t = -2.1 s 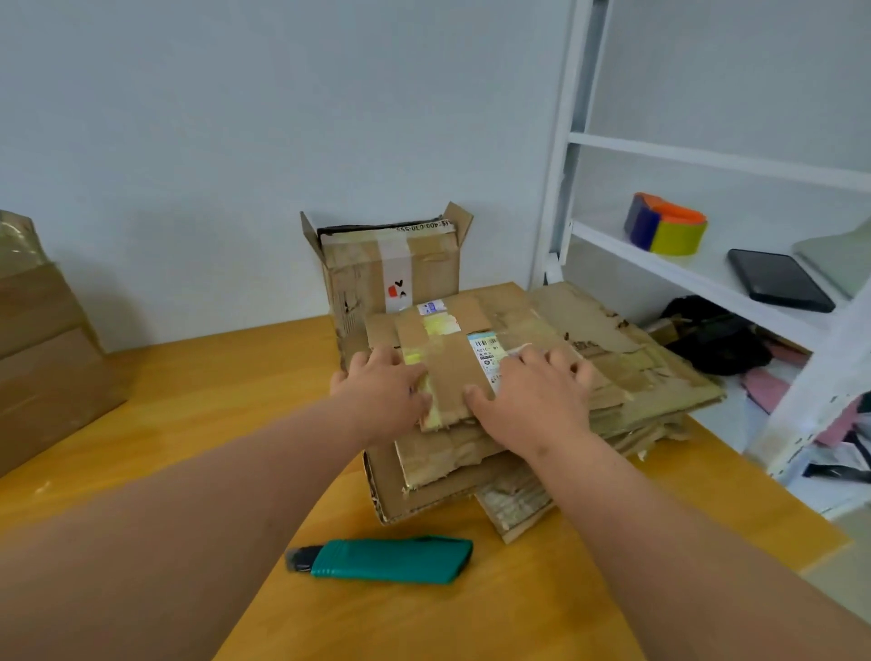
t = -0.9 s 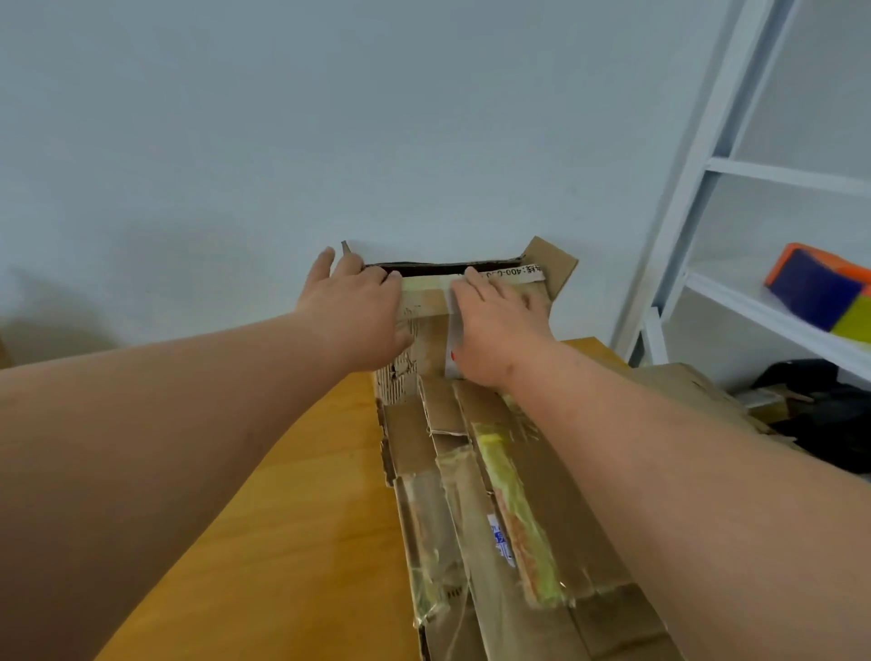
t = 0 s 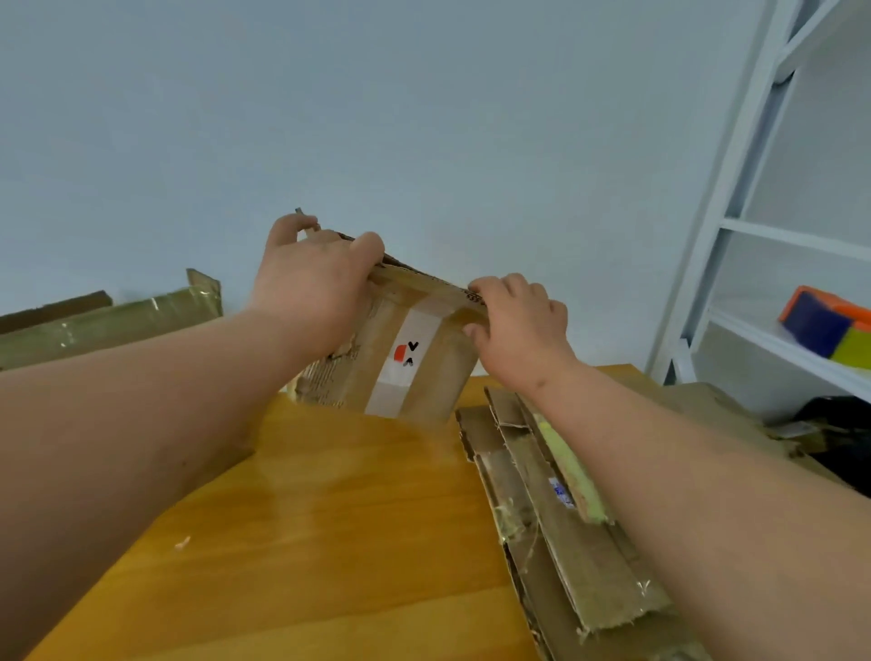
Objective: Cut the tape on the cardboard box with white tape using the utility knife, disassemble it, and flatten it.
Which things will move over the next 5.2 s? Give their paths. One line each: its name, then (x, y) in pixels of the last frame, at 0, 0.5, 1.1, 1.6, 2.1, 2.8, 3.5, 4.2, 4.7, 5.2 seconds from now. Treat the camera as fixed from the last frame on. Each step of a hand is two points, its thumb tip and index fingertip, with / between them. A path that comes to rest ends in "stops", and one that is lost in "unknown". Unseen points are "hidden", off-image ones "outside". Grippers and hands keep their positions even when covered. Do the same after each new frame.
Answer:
small cardboard box with white tape: (392, 348) (224, 497) outside outside (203, 537) (247, 564) (241, 601) (251, 599) stops
teal utility knife: outside outside outside outside outside outside outside (453, 628) (440, 643) outside
left hand: (346, 267)/(358, 268) (89, 339)/(57, 328) outside outside (82, 559)/(59, 519) (236, 583)/(244, 494) (267, 610)/(249, 542) (273, 631)/(287, 507) (269, 631)/(286, 504) (279, 623)/(287, 507)
right hand: (471, 319)/(472, 284) (374, 387)/(391, 366) (237, 630)/(256, 580) (258, 597)/(305, 523) (314, 531)/(354, 467) outside/(430, 611) outside (433, 614)/(422, 613) (416, 643)/(416, 644) (419, 660)/(414, 652)

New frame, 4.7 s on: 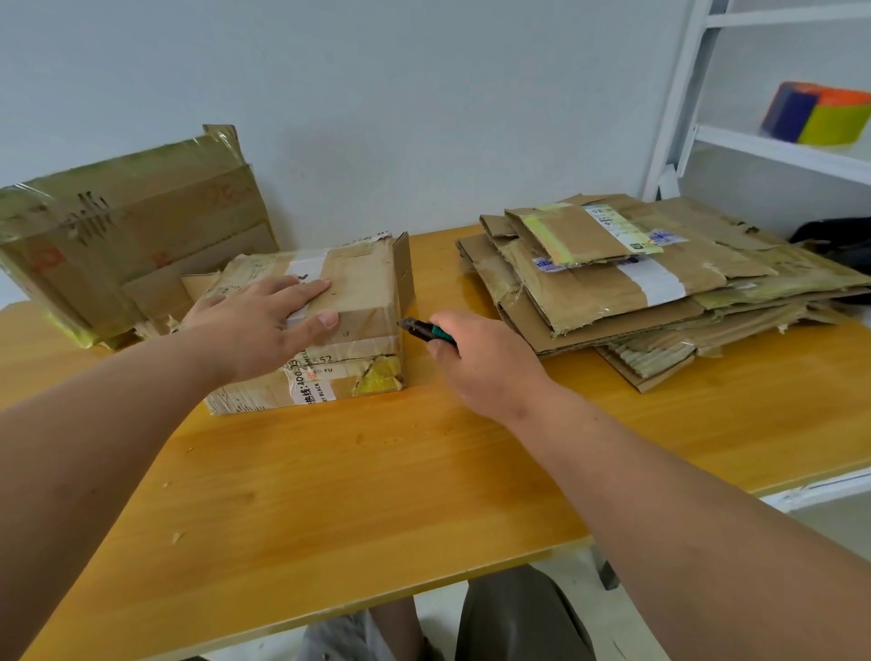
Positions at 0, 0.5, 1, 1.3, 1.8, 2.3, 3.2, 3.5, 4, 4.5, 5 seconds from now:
teal utility knife: (449, 341) (478, 369) (480, 374) (475, 373) (451, 366) (443, 371) (473, 381) (483, 388) (480, 402) (438, 440) (382, 449)
left hand: (330, 309)/(327, 273) (336, 308)/(328, 276) (333, 309)/(328, 275) (333, 310)/(328, 276) (333, 309)/(329, 276) (332, 312)/(330, 278) (331, 312)/(329, 279) (333, 311)/(328, 278) (293, 319)/(305, 288) (283, 337)/(296, 303) (279, 337)/(290, 307)
right hand: (431, 336)/(432, 343) (436, 357)/(433, 360) (440, 362)/(434, 364) (436, 362)/(433, 363) (433, 366)/(426, 367) (435, 367)/(428, 363) (433, 367)/(428, 363) (440, 387)/(432, 395) (453, 366)/(446, 352) (431, 383)/(424, 378) (406, 390)/(399, 386)

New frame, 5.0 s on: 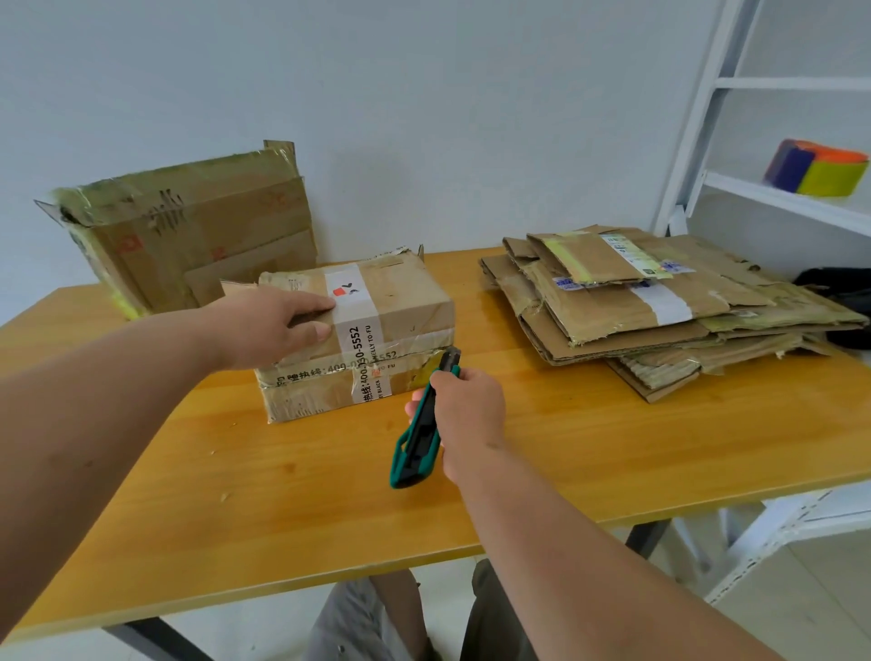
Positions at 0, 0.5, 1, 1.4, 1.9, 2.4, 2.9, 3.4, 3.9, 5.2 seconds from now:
teal utility knife: (423, 423) (376, 437) (349, 460) (293, 470) (321, 471) (331, 449) (332, 449) (277, 469) (273, 480) (211, 474)
left hand: (330, 326)/(337, 302) (330, 323)/(334, 302) (322, 326)/(337, 302) (322, 325)/(331, 305) (317, 328)/(329, 305) (319, 327)/(328, 304) (316, 327)/(327, 303) (320, 326)/(331, 304) (308, 323)/(331, 305) (309, 326)/(330, 310)
right hand: (437, 382)/(431, 378) (394, 389)/(386, 389) (358, 409)/(350, 404) (313, 416)/(309, 414) (331, 417)/(325, 414) (348, 396)/(343, 398) (351, 397)/(345, 396) (293, 418)/(289, 414) (288, 426)/(282, 423) (243, 422)/(239, 423)

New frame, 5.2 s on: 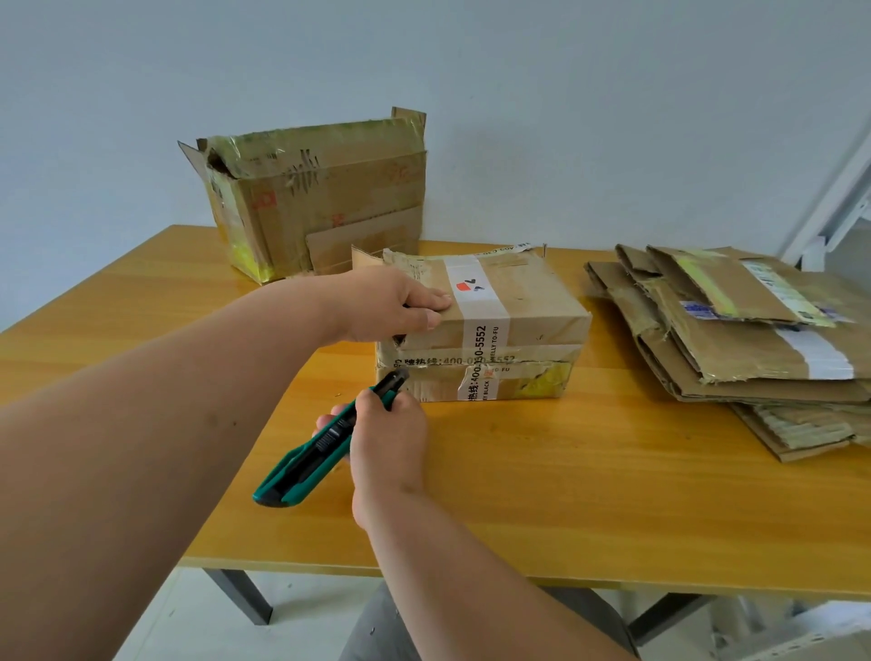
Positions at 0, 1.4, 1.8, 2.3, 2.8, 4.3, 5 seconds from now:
small cardboard box with white tape: (479, 322) (469, 321) (468, 318) (445, 328) (449, 329) (445, 331) (451, 326)
teal utility knife: (327, 444) (407, 467) (408, 481) (530, 464) (542, 461) (529, 487) (587, 481)
left hand: (439, 316)/(455, 301) (391, 334)/(442, 308) (417, 337)/(452, 309) (496, 339)/(504, 298) (485, 337)/(498, 313) (483, 333)/(501, 313) (457, 336)/(490, 324)
right hand: (359, 399)/(356, 399) (414, 417)/(411, 410) (415, 430)/(409, 422) (535, 403)/(532, 417) (541, 394)/(545, 422) (524, 409)/(515, 438) (575, 402)/(583, 432)

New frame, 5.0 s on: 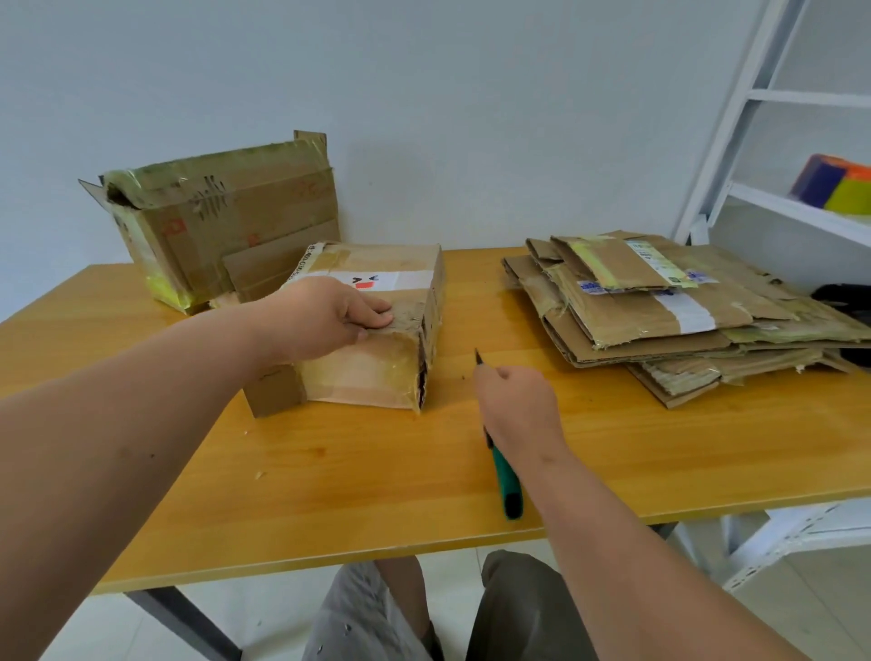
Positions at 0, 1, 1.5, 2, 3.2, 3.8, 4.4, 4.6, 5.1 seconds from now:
small cardboard box with white tape: (359, 324) (417, 327) (415, 325) (412, 325) (416, 322) (413, 322) (410, 341) (409, 336) (382, 322)
teal utility knife: (499, 450) (614, 455) stops
left hand: (365, 333)/(397, 319) (355, 350)/(368, 300) (369, 364)/(364, 302) (374, 376)/(365, 308) (352, 291)/(335, 273) (378, 345)/(340, 293) (315, 369)/(326, 273) (294, 370)/(323, 268) (276, 339)/(293, 277)
right hand: (479, 379)/(486, 404) (471, 367)/(493, 337) (481, 346)/(505, 331) (484, 331)/(502, 348) (430, 336)/(516, 283) (448, 333)/(511, 291) (505, 352)/(510, 311) (512, 347)/(517, 316) (476, 334)/(461, 293)

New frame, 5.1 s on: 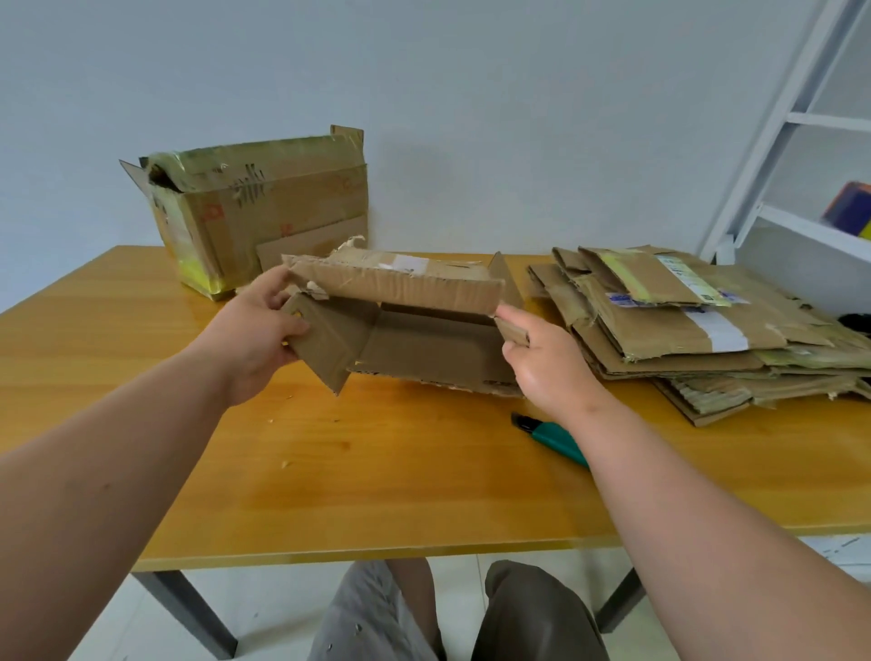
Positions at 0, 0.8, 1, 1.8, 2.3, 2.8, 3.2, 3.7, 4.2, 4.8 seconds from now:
small cardboard box with white tape: (415, 320) (394, 351) (395, 357) (402, 358) (406, 371) (410, 368) (399, 353) (486, 255) (657, 223) (699, 258)
left hand: (310, 330)/(331, 269) (354, 401)/(310, 353) (370, 414)/(345, 354) (411, 364)/(388, 326) (412, 338)/(387, 311) (398, 335)/(368, 311) (365, 339)/(305, 311) (393, 287)/(351, 261) (566, 256)/(508, 215) (608, 293)/(614, 282)
right hand: (508, 338)/(495, 297) (444, 347)/(436, 355) (428, 389)/(440, 354) (410, 353)/(427, 328) (414, 338)/(439, 313) (475, 330)/(506, 323) (486, 325)/(509, 313) (584, 254)/(615, 228) (729, 263)/(773, 277) (704, 284)/(763, 278)

